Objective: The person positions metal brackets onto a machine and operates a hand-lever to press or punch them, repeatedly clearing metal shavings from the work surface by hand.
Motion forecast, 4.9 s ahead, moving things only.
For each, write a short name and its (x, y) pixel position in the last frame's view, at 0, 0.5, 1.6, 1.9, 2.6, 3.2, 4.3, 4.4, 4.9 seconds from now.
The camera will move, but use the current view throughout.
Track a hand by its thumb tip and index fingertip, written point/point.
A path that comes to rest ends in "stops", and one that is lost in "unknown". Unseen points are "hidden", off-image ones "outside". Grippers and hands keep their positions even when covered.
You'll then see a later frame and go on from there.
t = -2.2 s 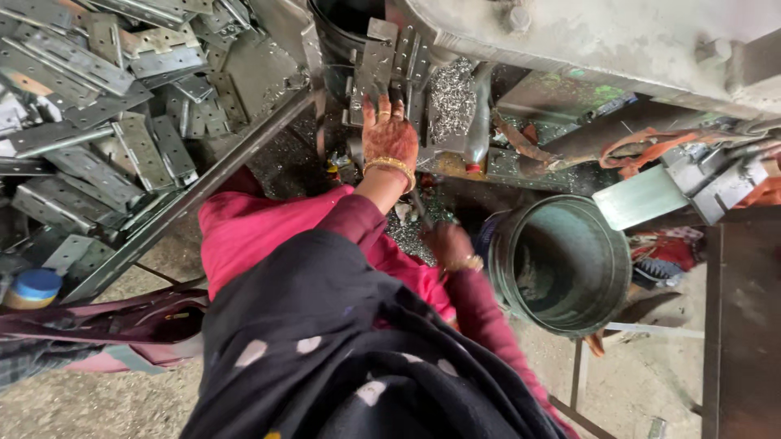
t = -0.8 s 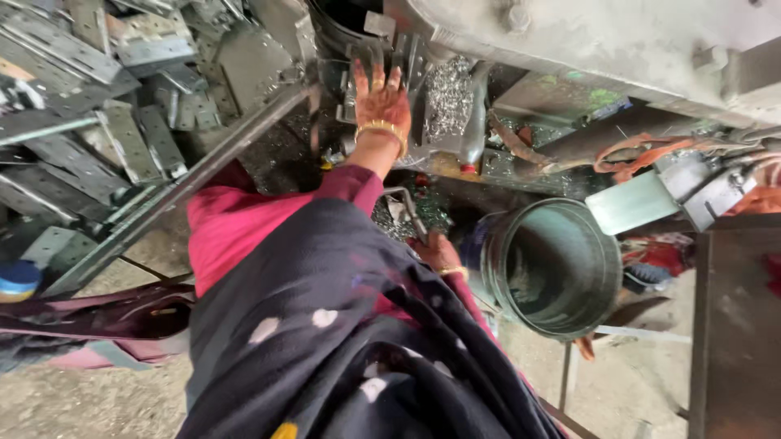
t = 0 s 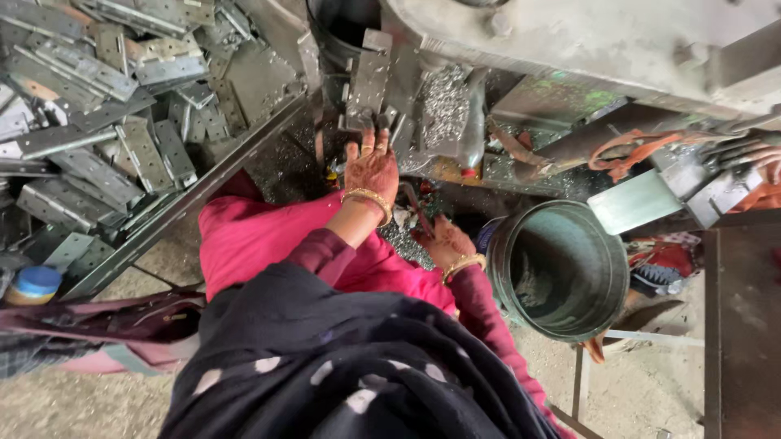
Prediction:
bent metal hand lever: (414, 201) (408, 208) (416, 212) (409, 206) (402, 207) (379, 202) (414, 207) stops
perforated steel hinge brackets: (393, 124) (393, 106) (420, 74) (398, 80) stops
perforated steel hinge brackets: hidden hidden hidden hidden (171, 81) (263, 127) (388, 192) (389, 170) (396, 128)
left hand: (391, 158)/(388, 148) (392, 135)/(391, 118) (404, 106)/(404, 90) (265, 113)/(238, 91) (176, 91)/(173, 96) (245, 139)/(241, 126) (374, 179)/(364, 157) (376, 157)/(365, 136) (386, 153)/(384, 145)
right hand: (412, 233)/(431, 225) (411, 243)/(425, 246) (405, 246)/(420, 249) (419, 241)/(432, 237) (404, 238)/(420, 214) (360, 207)/(376, 179) (411, 205)/(408, 186) (417, 205)/(425, 182) (416, 241)/(432, 233)

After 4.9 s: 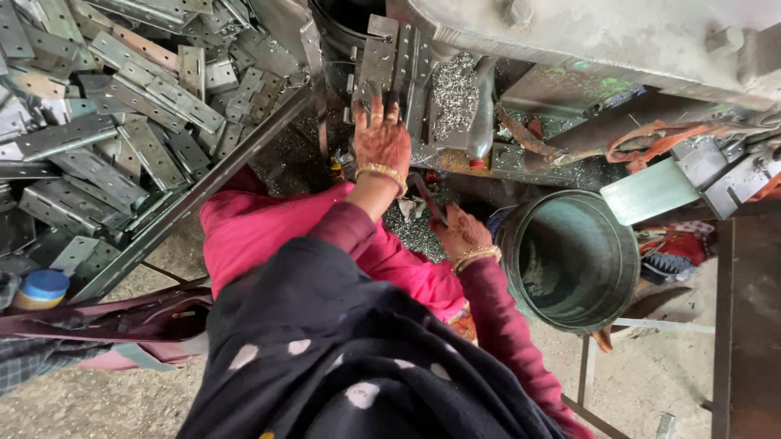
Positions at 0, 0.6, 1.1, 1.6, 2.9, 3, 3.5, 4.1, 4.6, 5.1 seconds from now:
perforated steel hinge brackets: (410, 110) (410, 103) (400, 85) (410, 68) (409, 97) (401, 121) (407, 94) (408, 60) (432, 55) (416, 51)
left hand: (400, 136)/(398, 128) (399, 124)/(400, 106) (403, 106)/(401, 88) (400, 104)/(397, 97) (412, 133)/(408, 127) (401, 143)/(398, 136) (401, 120)/(400, 108) (394, 110)/(394, 106) (404, 93)/(404, 67) (244, 93)/(225, 72)
right hand: (430, 227)/(446, 218) (420, 233)/(434, 230) (417, 228)/(430, 227) (424, 234)/(435, 234) (425, 226)/(441, 217) (427, 227)/(445, 218) (427, 233)/(441, 231) stops

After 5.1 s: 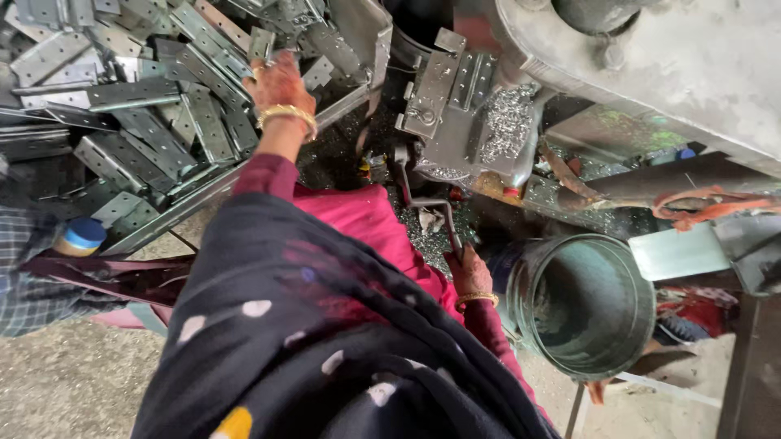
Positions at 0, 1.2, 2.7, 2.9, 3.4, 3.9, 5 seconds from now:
perforated steel hinge brackets: (265, 49) (467, 133) (470, 169) (482, 120) (470, 126) (468, 124) (481, 84)
left hand: (302, 90)/(289, 67) (450, 141)/(448, 128) (444, 174)/(452, 162) (483, 137)/(480, 127) (452, 141)/(449, 126) (449, 149)/(453, 129) (457, 125)/(458, 109)

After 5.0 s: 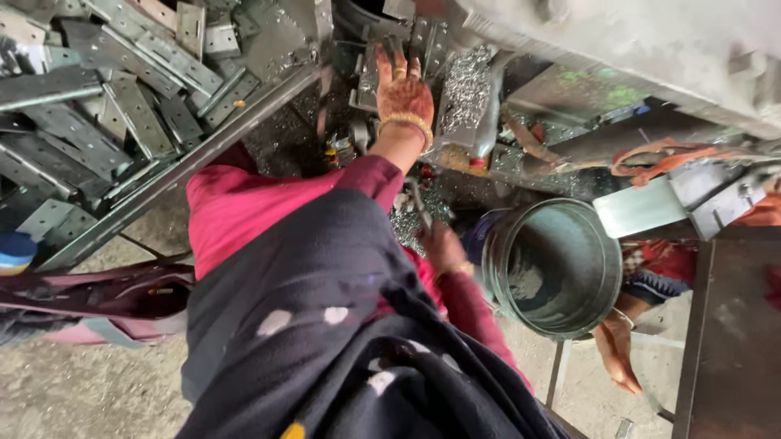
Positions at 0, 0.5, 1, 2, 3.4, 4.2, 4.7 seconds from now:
bent metal hand lever: (417, 195) (420, 196) (414, 179) (423, 180) (419, 195) (424, 190) (418, 194)
perforated steel hinge brackets: hidden (208, 31) (309, 104) (410, 119) (428, 71) (443, 48) (434, 53)
left hand: (414, 95)/(415, 79) (248, 57)/(246, 51) (288, 117)/(292, 91) (400, 132)/(398, 116) (412, 102)/(408, 100) (418, 90)/(418, 72) (412, 99)/(417, 81)
right hand: (420, 231)/(432, 230) (422, 238)/(435, 238) (411, 202)/(432, 173) (435, 211)/(450, 195) (426, 234)/(442, 233) (419, 230)/(434, 227) (418, 234)/(434, 237)

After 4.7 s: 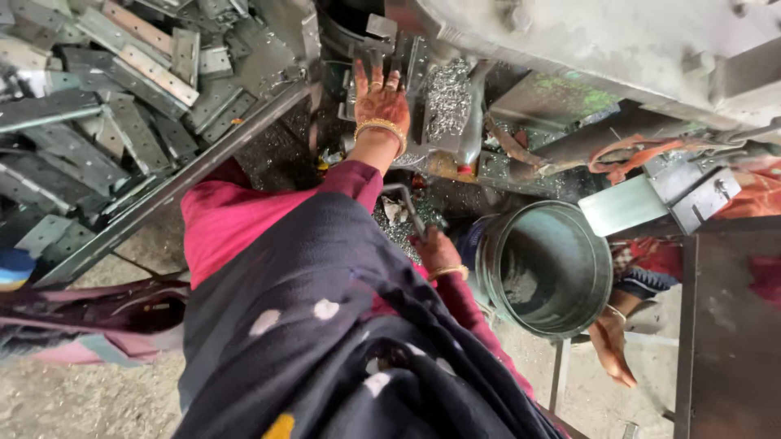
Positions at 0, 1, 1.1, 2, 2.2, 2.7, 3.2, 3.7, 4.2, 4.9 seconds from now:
bent metal hand lever: (406, 199) (411, 195) (404, 200) (411, 200) (411, 196) (406, 203) (411, 204) (406, 189) (431, 221) (412, 193)
perforated steel hinge brackets: (411, 63) (401, 96) (398, 90) (414, 67) (411, 67) stops
perforated steel hinge brackets: hidden hidden hidden hidden hidden hidden (194, 40) (227, 79) (362, 168) (402, 118)
left hand: (394, 107)/(398, 91) (393, 126)/(387, 116) (394, 111)/(389, 91) (394, 109)/(397, 85) (397, 112)/(397, 94) (250, 110)/(235, 94) (225, 49)/(205, 23) (238, 95)/(244, 67) (356, 168)/(361, 149) (394, 134)/(392, 117)
right hand: (408, 237)/(424, 239) (415, 229)/(427, 227) (408, 235)/(419, 235) (412, 238)/(421, 238) (421, 239)/(433, 239) (410, 242)/(423, 244) (416, 244)/(427, 241) (404, 208)/(424, 182) (369, 189)/(382, 153) (418, 231)/(435, 219)

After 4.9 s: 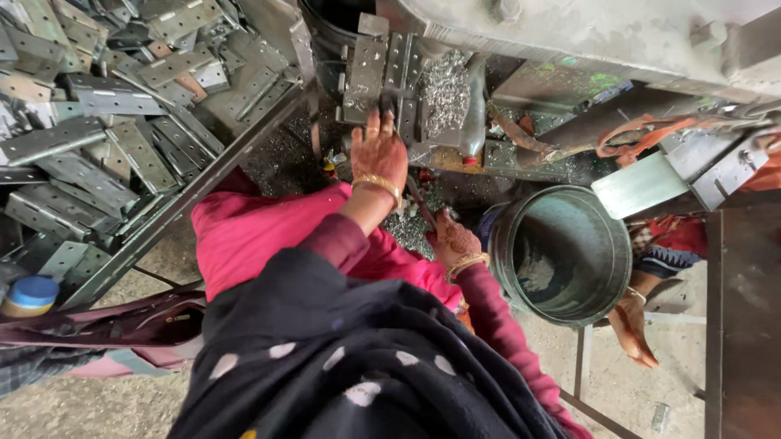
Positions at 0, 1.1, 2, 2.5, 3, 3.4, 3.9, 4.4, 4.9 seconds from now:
perforated steel hinge brackets: (400, 118) (405, 78) (405, 151) (395, 126) (400, 100) (407, 76) (403, 67) (425, 59) (406, 62)
left hand: (393, 135)/(390, 117) (395, 104)/(395, 87) (392, 158)/(400, 147) (391, 148)/(388, 139) (395, 127)/(389, 113) (400, 122)/(396, 116) (397, 111)/(394, 99) (401, 107)/(402, 90) (276, 103)/(257, 64)
right hand: (423, 230)/(439, 217) (422, 242)/(424, 236) (417, 231)/(436, 211) (421, 228)/(439, 218) (422, 228)/(437, 229) (429, 235)/(440, 235) (415, 238)/(428, 237) (418, 240)/(434, 247) (421, 242)/(435, 240)

